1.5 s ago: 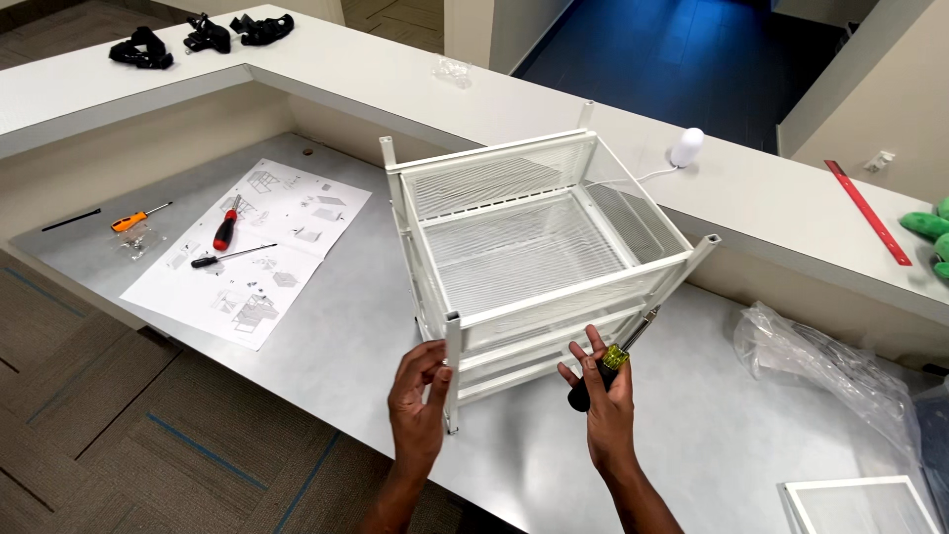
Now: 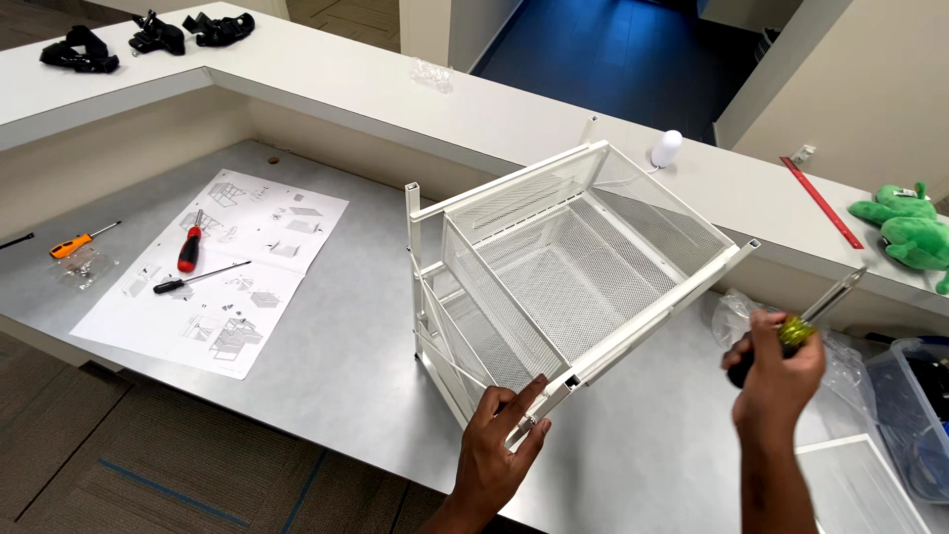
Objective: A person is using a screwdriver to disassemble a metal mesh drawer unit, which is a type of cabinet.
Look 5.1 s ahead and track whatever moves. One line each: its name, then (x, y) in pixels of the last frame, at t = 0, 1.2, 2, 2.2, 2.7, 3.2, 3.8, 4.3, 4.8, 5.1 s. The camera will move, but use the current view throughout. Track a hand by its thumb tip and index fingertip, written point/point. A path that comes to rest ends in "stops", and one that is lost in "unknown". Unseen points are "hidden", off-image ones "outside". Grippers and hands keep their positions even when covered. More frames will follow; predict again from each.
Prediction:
black and yellow screwdriver: (795, 332) (678, 233) (749, 285) (760, 311) (811, 325) (897, 399) (787, 514) outside outside outside
white metal drawer unit frame: (541, 304) (512, 288) (441, 277) (419, 278) (415, 291) stops
white mesh drawer: (578, 267) (521, 242) (578, 264) (582, 274) (622, 285) (708, 353) (711, 433) (711, 416) (713, 428) (739, 451)
white mesh drawer: (474, 341) (500, 338) (434, 284) (414, 277) (412, 293) stops
flat white mesh panel: (857, 490) (857, 490) (857, 490) (857, 490) (857, 490) (857, 490) (857, 490) (857, 490) (857, 490) (894, 523)
left hand: (544, 422)/(541, 379) (416, 362)/(410, 338) (338, 308)/(327, 287) (328, 312)/(307, 293) (385, 408)/(384, 391) (661, 411)/(625, 380) (711, 450)/(650, 417) (681, 472)/(658, 423) (664, 459)/(653, 416) (679, 475)/(675, 430)
right hand: (756, 312)/(778, 325) (644, 248)/(663, 244) (713, 304)/(722, 275) (722, 330)/(731, 295) (773, 339)/(781, 307) (858, 414)/(866, 376) (762, 519)/(778, 503) (802, 522)/(805, 521) outside outside

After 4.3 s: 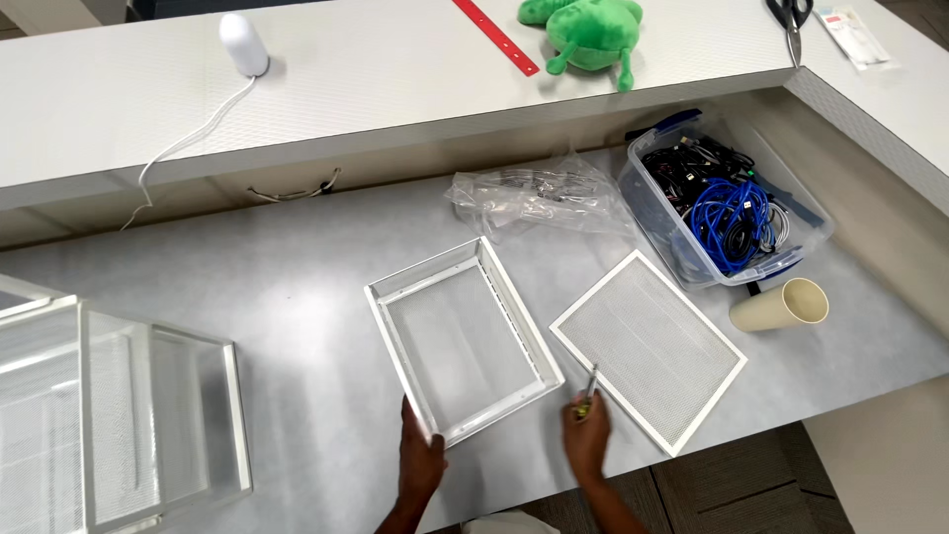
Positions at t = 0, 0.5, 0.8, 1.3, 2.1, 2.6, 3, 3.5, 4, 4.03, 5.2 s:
black and yellow screwdriver: (584, 406) (692, 427) (681, 445) (624, 437) (625, 407) (356, 427) (308, 491) (107, 518) (200, 468) (208, 472) (120, 508)
white metal drawer unit frame: (96, 408) (96, 408) (96, 408) (96, 408) (96, 408) outside outside outside outside outside outside
white mesh drawer: (464, 344) (470, 355) (498, 366) (515, 362) (508, 346) stops
white mesh drawer: (45, 415) (45, 415) (45, 415) (45, 415) (45, 415) (45, 423) (43, 444) outside outside outside outside
white mesh drawer: (126, 423) (126, 423) (126, 423) (126, 423) (126, 423) hidden hidden hidden (4, 505) outside hidden
flat white mesh panel: (648, 352) (648, 352) (652, 346) (641, 327) (625, 331) (606, 329) stops
left hand: (435, 438)/(405, 391) (411, 438)/(398, 388) (432, 443)/(423, 390) (469, 446)/(445, 397) (260, 489)/(248, 495) outside outside outside outside outside outside
right hand: (570, 401)/(575, 396) (671, 418)/(687, 437) (659, 424)/(671, 445) (609, 425)/(609, 434) (616, 381)/(610, 402) (327, 419)/(332, 433) (274, 496)/(296, 515) outside/(55, 495) (187, 485)/(185, 461) (197, 491)/(193, 468) (125, 512)/(116, 507)

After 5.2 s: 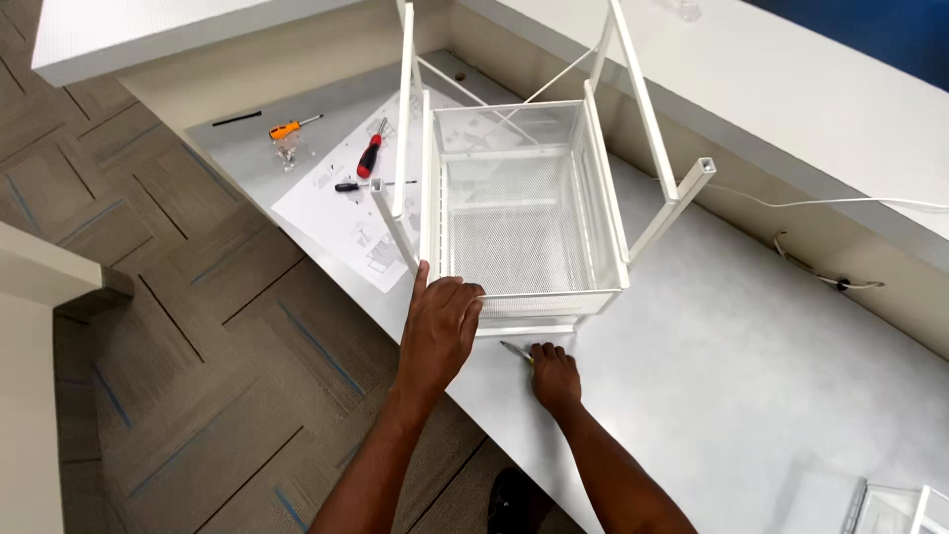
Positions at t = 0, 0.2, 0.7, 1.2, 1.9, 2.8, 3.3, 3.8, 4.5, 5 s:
white mesh drawer: (516, 215) (520, 230) (522, 308) (511, 320) (547, 475) (731, 525) (750, 505) (778, 443) (842, 360) (855, 351)
left hand: (484, 302)/(483, 294) (482, 322)/(483, 316) (468, 432)/(455, 402) (437, 403)/(410, 356) outside/(446, 496) outside/(664, 505) outside/(692, 487) (705, 471)/(700, 428) (763, 386)/(751, 349) (745, 387)/(739, 356)
right hand: (540, 367)/(535, 357) (544, 365)/(535, 348) (625, 384)/(596, 354) (619, 424)/(623, 397) outside outside outside outside (813, 432)/(828, 444) (815, 419)/(842, 430)

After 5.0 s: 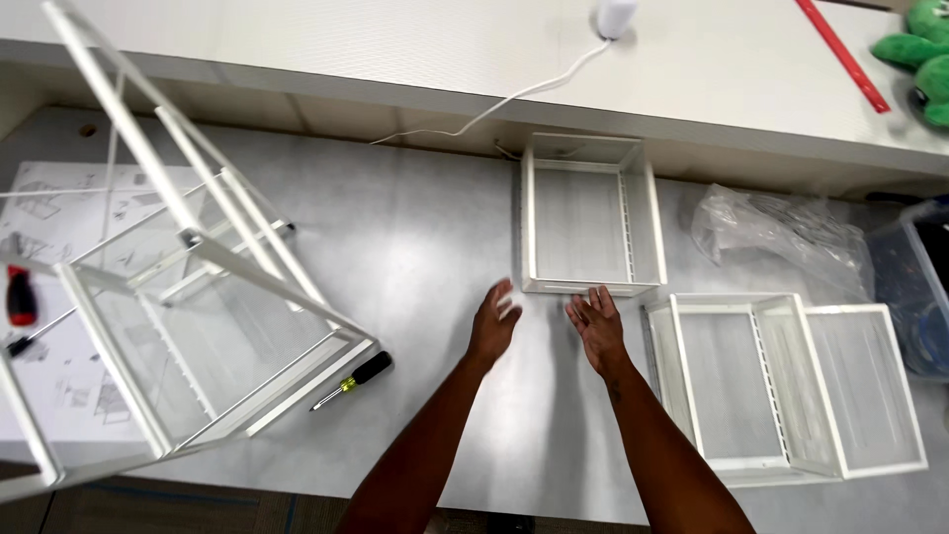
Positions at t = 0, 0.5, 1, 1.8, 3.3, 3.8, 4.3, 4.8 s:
black and yellow screwdriver: (348, 383) (348, 383) (347, 392) (357, 400) stops
white mesh drawer: (208, 319) (208, 319) (218, 305) (243, 343) (483, 467) (579, 443) (591, 426) (587, 388)
left hand: (519, 308)/(506, 280) (298, 424)/(304, 421) (243, 425)/(231, 394) (194, 493)/(151, 500) outside outside/(506, 486) (524, 518)/(513, 464) (520, 471)/(508, 427)
right hand: (578, 299)/(604, 290) (385, 409)/(367, 395) (370, 396)/(347, 386) (392, 409)/(372, 390) (573, 527)/(566, 482) (653, 517)/(655, 485) (654, 516)/(660, 497) (662, 489)/(673, 466)

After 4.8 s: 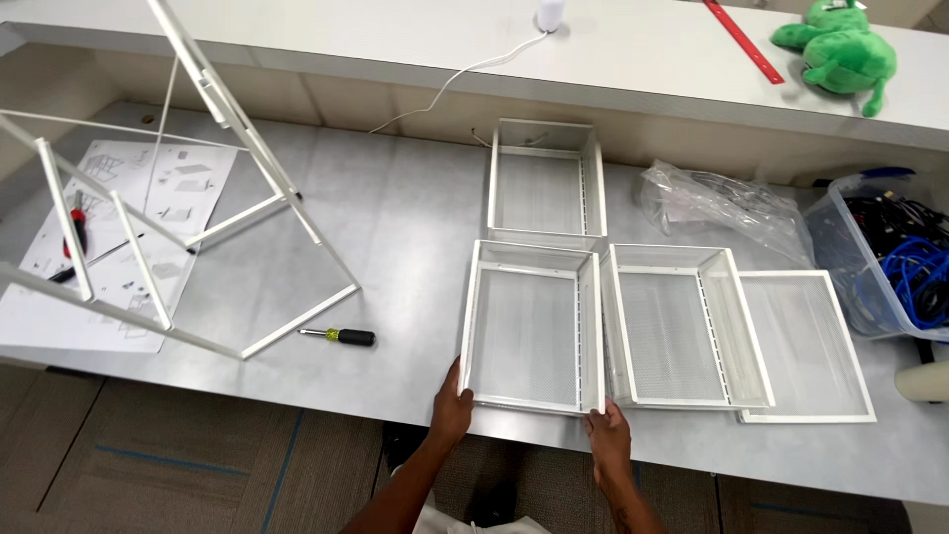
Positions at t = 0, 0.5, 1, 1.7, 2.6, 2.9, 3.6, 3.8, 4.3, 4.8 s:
black and yellow screwdriver: (334, 335) (334, 335) (334, 335) (335, 337) (362, 364) (344, 354) (349, 328) (370, 301) (380, 290) (324, 374)
white metal drawer unit frame: (178, 208) (178, 208) (178, 208) (184, 189) (226, 186) (298, 197) (261, 214) (264, 209) (271, 229) (256, 225)
left hand: (466, 389)/(459, 354) (485, 383)/(473, 350) (355, 399)/(367, 393) (143, 334)/(169, 319) (226, 357)/(230, 305) (119, 264)/(109, 251) (127, 313)/(166, 311) (168, 341)/(191, 332) (215, 383)/(254, 357) (102, 266)/(149, 256)
right hand: (592, 410)/(608, 398) (593, 409)/(601, 400) (476, 421)/(485, 415) (346, 353)/(346, 332) (349, 383)/(358, 366) (327, 372)/(335, 358) (326, 330)/(358, 312) (351, 302)/(375, 291) (369, 296)/(383, 283) (292, 384)/(304, 367)

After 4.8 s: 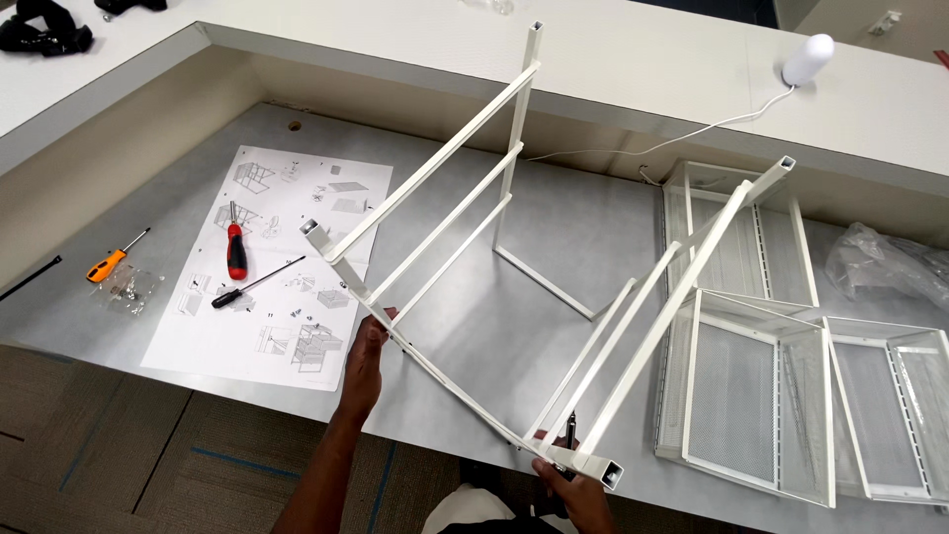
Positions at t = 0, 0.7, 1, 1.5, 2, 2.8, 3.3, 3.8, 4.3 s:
black and yellow screwdriver: (568, 452) (663, 413) (731, 339) (649, 230) (596, 216) (690, 443) (698, 433) (701, 429) (690, 427)
white metal drawer unit frame: (512, 289) (541, 287) (546, 294) (537, 325) (532, 308) (541, 298) stops
left hand: (373, 330)/(395, 312) (427, 321)/(443, 319) (460, 363)/(468, 377) (480, 396)/(493, 401) (511, 394)/(521, 398) (568, 423)/(580, 418) (569, 406)/(587, 391) (567, 400)/(584, 384) (565, 393)/(580, 380)
right hand: (535, 460)/(535, 437) (633, 399)/(641, 408) (687, 327)/(717, 345) (626, 241)/(658, 241) (587, 227)/(602, 218) (680, 451)/(694, 401) (707, 471)/(734, 457) (737, 455)/(773, 442) (707, 444)/(737, 426)

